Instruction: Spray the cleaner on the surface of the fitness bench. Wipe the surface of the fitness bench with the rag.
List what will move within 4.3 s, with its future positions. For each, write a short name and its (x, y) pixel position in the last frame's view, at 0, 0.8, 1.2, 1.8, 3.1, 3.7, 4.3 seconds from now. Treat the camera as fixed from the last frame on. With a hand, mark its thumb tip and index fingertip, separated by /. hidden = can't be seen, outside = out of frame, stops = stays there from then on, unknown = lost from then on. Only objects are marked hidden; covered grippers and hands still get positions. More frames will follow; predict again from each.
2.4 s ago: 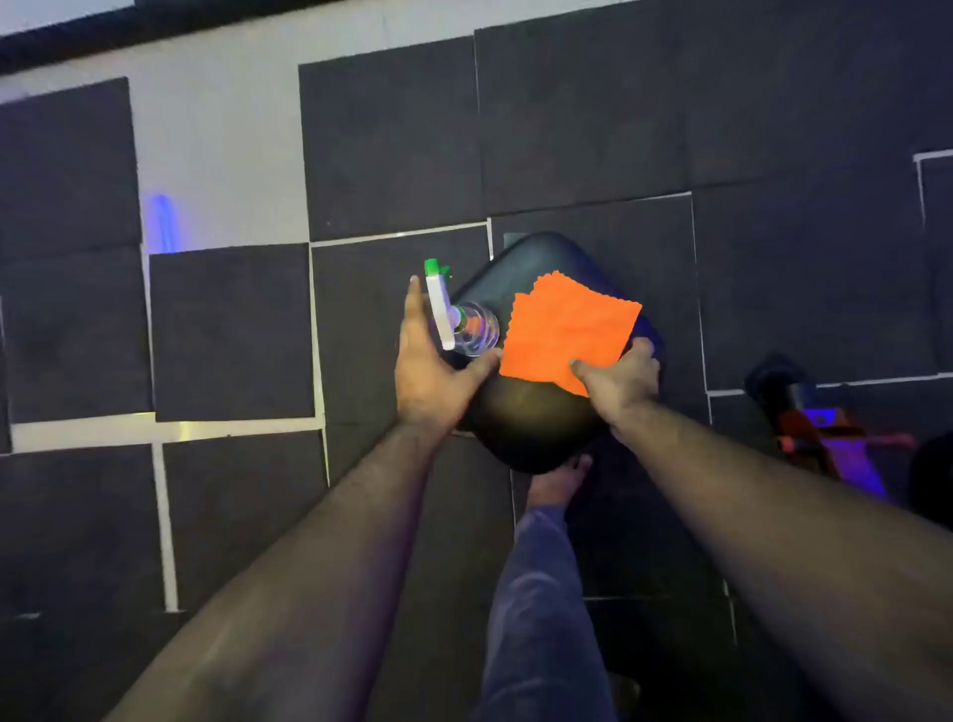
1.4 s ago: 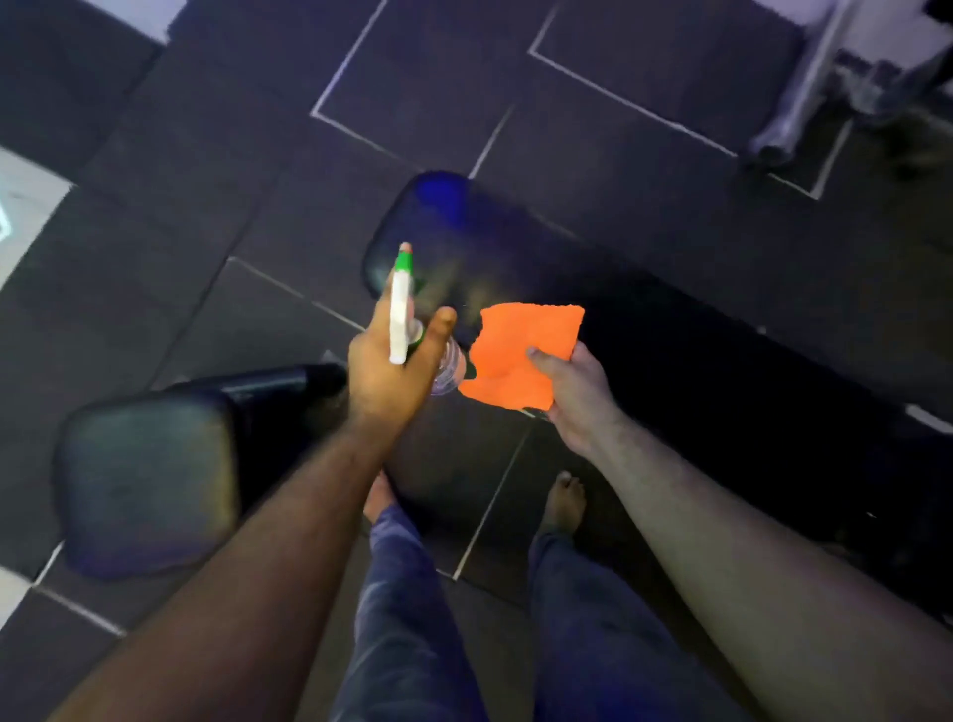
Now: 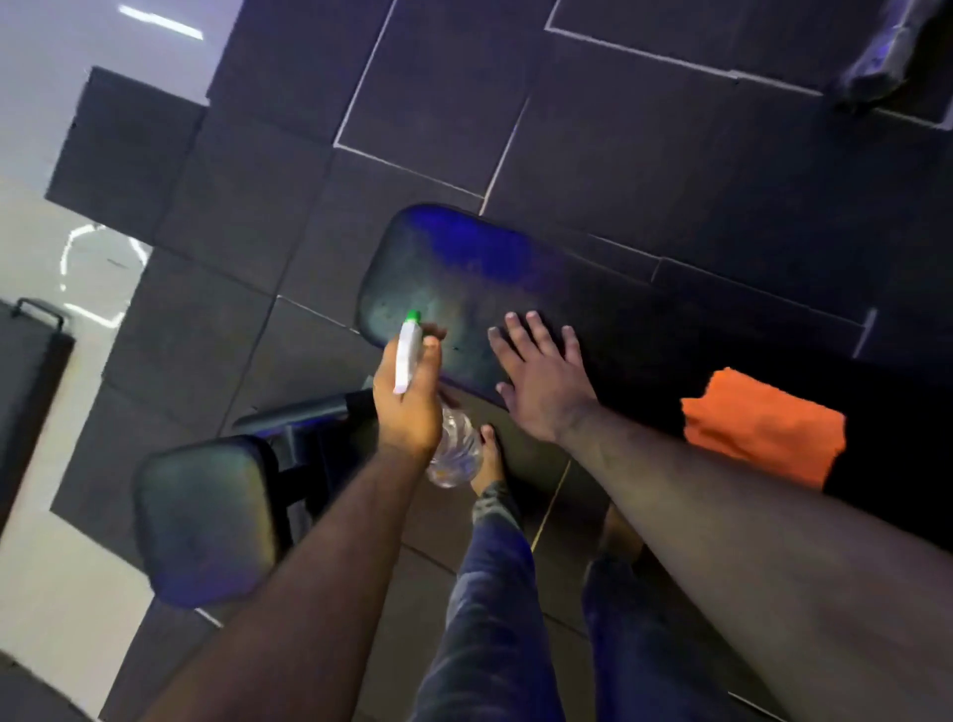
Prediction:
clear spray bottle with white and green nozzle: (435, 414) (376, 331) (398, 433) (446, 473) (748, 368) (767, 379) (767, 379)
orange cleaning rag: (765, 427) (765, 427) (765, 427) (765, 427) (715, 492) (576, 464) (404, 304)
left hand: (433, 342)/(438, 338) (396, 236)/(395, 272) (438, 343)/(435, 378) (527, 398)/(518, 422) (873, 353)/(838, 304) (557, 460)/(560, 439) (437, 354)/(408, 310)
right hand: (499, 381)/(495, 325) (473, 390)/(465, 320) (516, 404)/(516, 341) (611, 445)/(615, 378) (744, 525)/(741, 500) (581, 444)/(591, 423) (498, 308)/(529, 258)

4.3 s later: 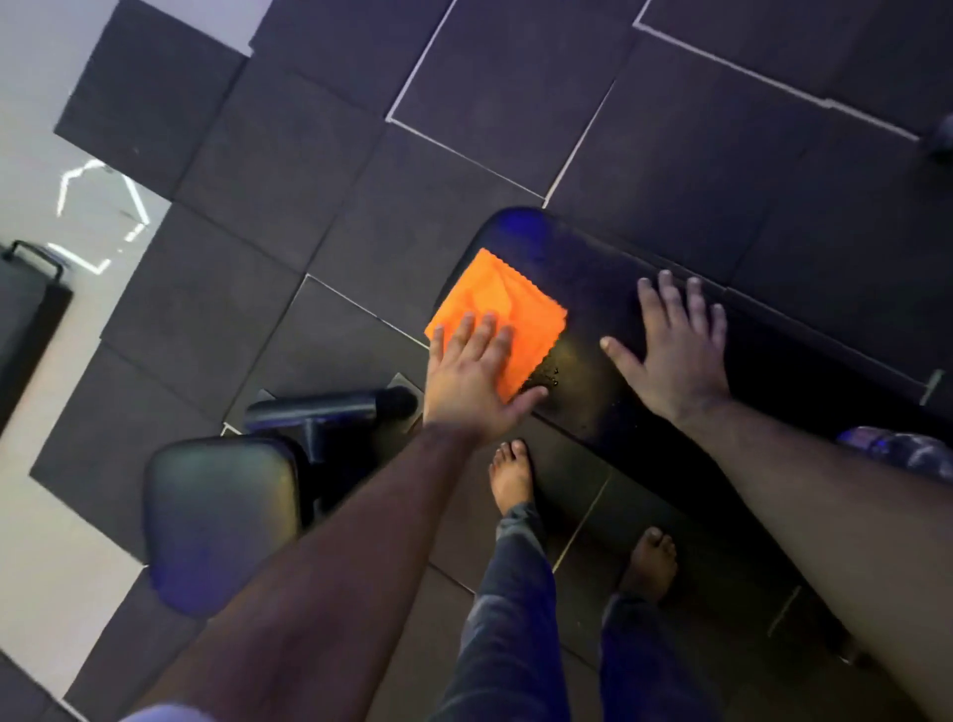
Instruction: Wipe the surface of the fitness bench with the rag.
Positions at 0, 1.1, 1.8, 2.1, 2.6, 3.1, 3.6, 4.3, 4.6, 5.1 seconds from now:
orange cleaning rag: (496, 319) (511, 246) (540, 304) (593, 257) (646, 282) (608, 367) (658, 415) (740, 366) (714, 472) (748, 520)
left hand: (533, 382)/(500, 326) (546, 250)/(511, 214) (542, 346)/(566, 296) (632, 271)/(616, 225) (681, 302)/(670, 252) (641, 394)/(619, 336) (676, 459)/(688, 397) (754, 394)/(778, 342) (684, 509)/(749, 478) (728, 558)/(786, 524)
right hand: (609, 339)/(648, 285) (612, 345)/(652, 286) (596, 364)/(656, 286) (668, 402)/(754, 371) (664, 427)/(751, 373) (668, 433)/(750, 375) (691, 476)/(762, 431) (742, 513)/(831, 511) (765, 529)/(826, 510) (861, 555)/(907, 545)

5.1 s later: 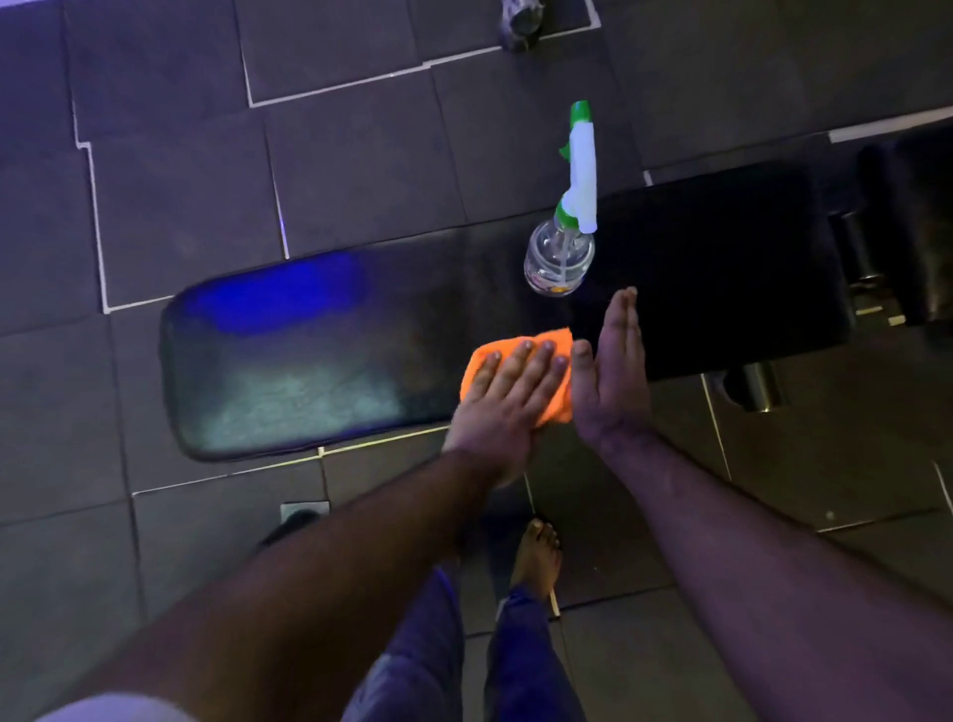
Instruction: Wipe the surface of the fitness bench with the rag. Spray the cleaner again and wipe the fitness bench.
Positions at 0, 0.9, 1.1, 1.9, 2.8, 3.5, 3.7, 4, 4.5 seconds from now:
clear spray bottle with white and green nozzle: (564, 235) (636, 447) (653, 488) (808, 360) (755, 349) (442, 248) (311, 236) (297, 271) (299, 288)
orange cleaning rag: (518, 378) (476, 329) (475, 342) (475, 342) (475, 342) (475, 342) (475, 342) (468, 341) (488, 344)
left hand: (542, 419)/(553, 357) (542, 348)/(526, 286) (540, 348)/(554, 295) (604, 333)/(619, 282) (542, 317)/(547, 267) (494, 309)/(453, 262) (369, 263)/(320, 252) (363, 286)/(304, 270) (392, 356)/(357, 343)
right hand: (575, 335)/(618, 300) (617, 376)/(613, 354) (626, 398)/(622, 398) (815, 275)/(801, 253) (755, 268)/(735, 273) (400, 216)/(440, 191) (414, 293)/(446, 263) (426, 363)/(454, 297) (455, 367)/(489, 302)

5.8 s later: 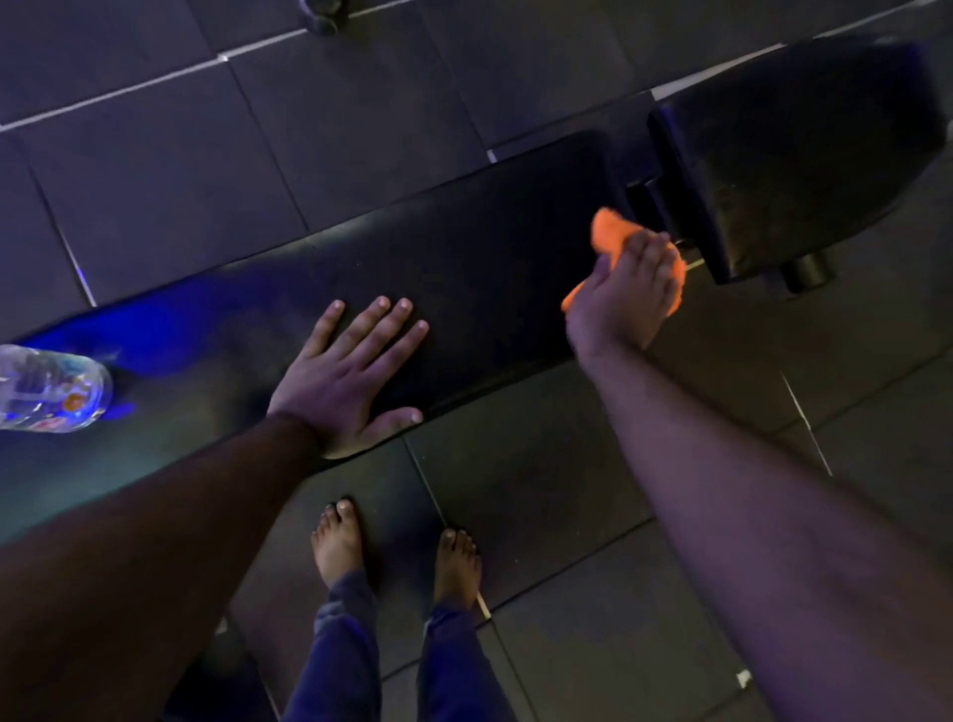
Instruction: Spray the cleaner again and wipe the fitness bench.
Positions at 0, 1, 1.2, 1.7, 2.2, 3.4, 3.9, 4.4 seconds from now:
clear spray bottle with white and green nozzle: (33, 389) (33, 389) (33, 389) (33, 389) (33, 389) (33, 389) (33, 389) (35, 357)
orange cleaning rag: (627, 268) (589, 179) (591, 253) (534, 251) (500, 248) (456, 360) (405, 296) (405, 296)
left hand: (416, 407)/(412, 321) (422, 415)/(413, 320) (423, 416)/(414, 319) (424, 416)/(415, 321) (421, 408)/(415, 321) (273, 311)/(222, 231) (166, 373)/(127, 363) outside
right hand: (607, 266)/(647, 239) (578, 156)/(623, 137) (561, 261)/(590, 217) (501, 267)/(519, 219) (471, 272)/(474, 219) (451, 401)/(417, 349) (336, 366)/(365, 310) (335, 384)/(357, 327)

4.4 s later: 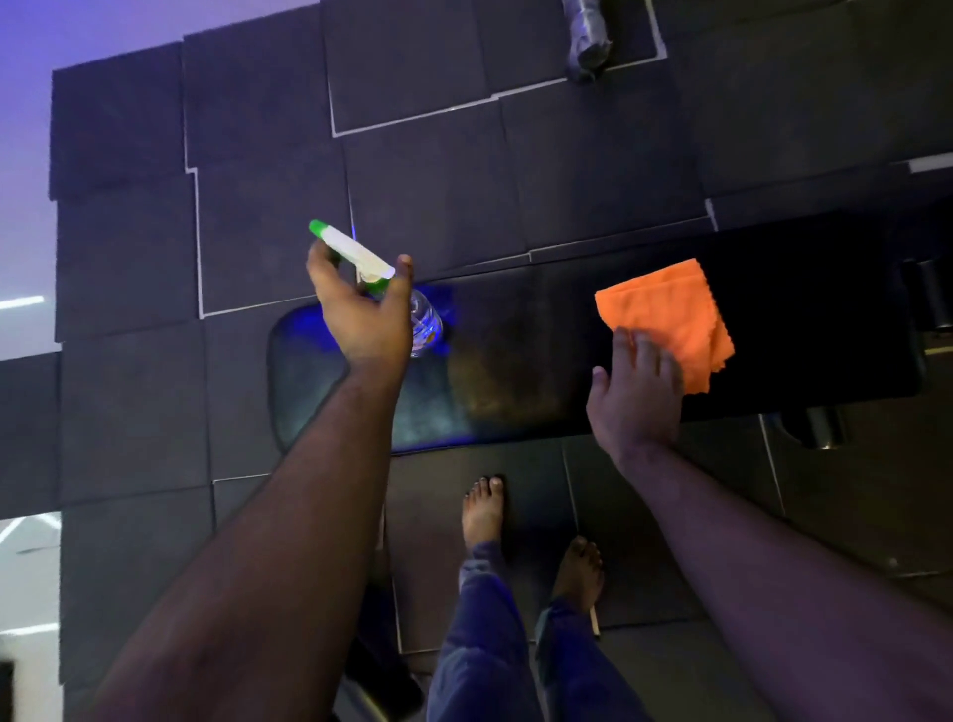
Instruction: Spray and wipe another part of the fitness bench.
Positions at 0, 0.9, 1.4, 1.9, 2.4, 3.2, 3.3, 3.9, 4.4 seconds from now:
clear spray bottle with white and green nozzle: (396, 302) (794, 317) (884, 278) outside outside outside (945, 310) (525, 303) (502, 307)
left hand: (408, 261)/(327, 240) outside outside outside outside outside outside (529, 242)/(502, 231) (562, 356)/(509, 359)
right hand: (597, 373)/(625, 333) outside outside outside outside outside outside (639, 404)/(638, 332) (681, 354)/(648, 322)

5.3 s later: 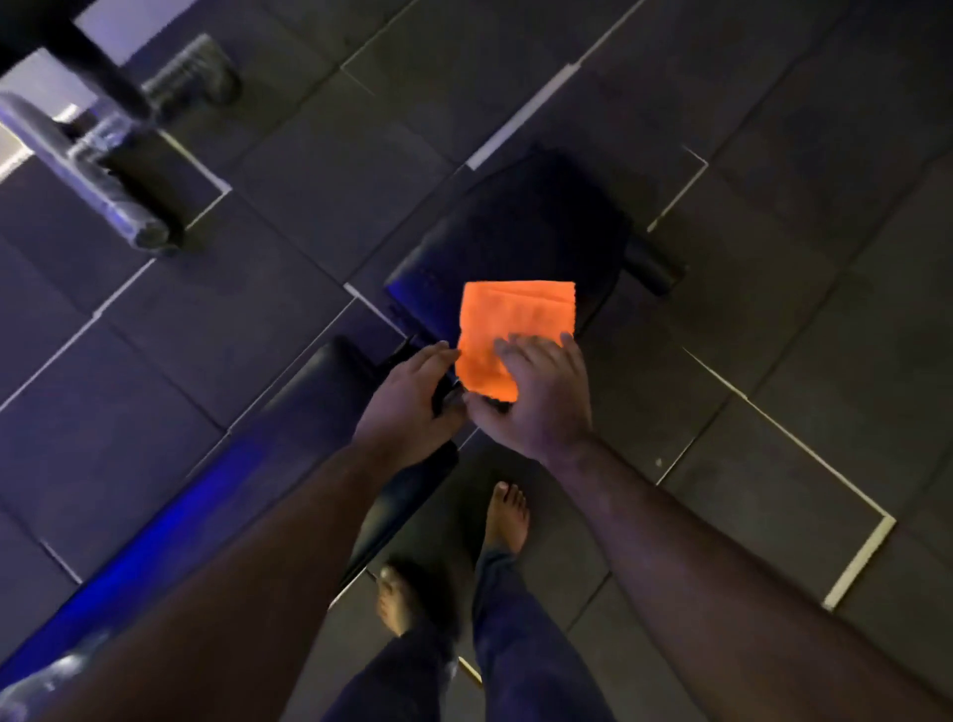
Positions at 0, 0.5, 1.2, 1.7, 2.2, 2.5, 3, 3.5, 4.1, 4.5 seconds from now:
orange cleaning rag: (515, 335) (530, 305) (588, 242) (571, 257) (493, 292) (444, 265) (421, 268) (593, 188) (520, 345) (524, 304)
left hand: (466, 404)/(455, 354) (452, 367)/(427, 324) (461, 391)/(448, 331) (463, 394)/(449, 331) (387, 340)/(366, 296) (373, 340)/(350, 297) (374, 342)/(350, 295) (460, 290)/(443, 235) (414, 313)/(391, 263) (401, 303)/(381, 266)
right hand: (474, 391)/(501, 339) (491, 324)/(509, 274) (570, 225)/(605, 196) (533, 251)/(561, 212) (457, 313)/(453, 265) (408, 296)/(398, 259) (381, 282)/(379, 245) (578, 177)/(608, 144) (505, 374)/(493, 338) (497, 330)/(488, 283)

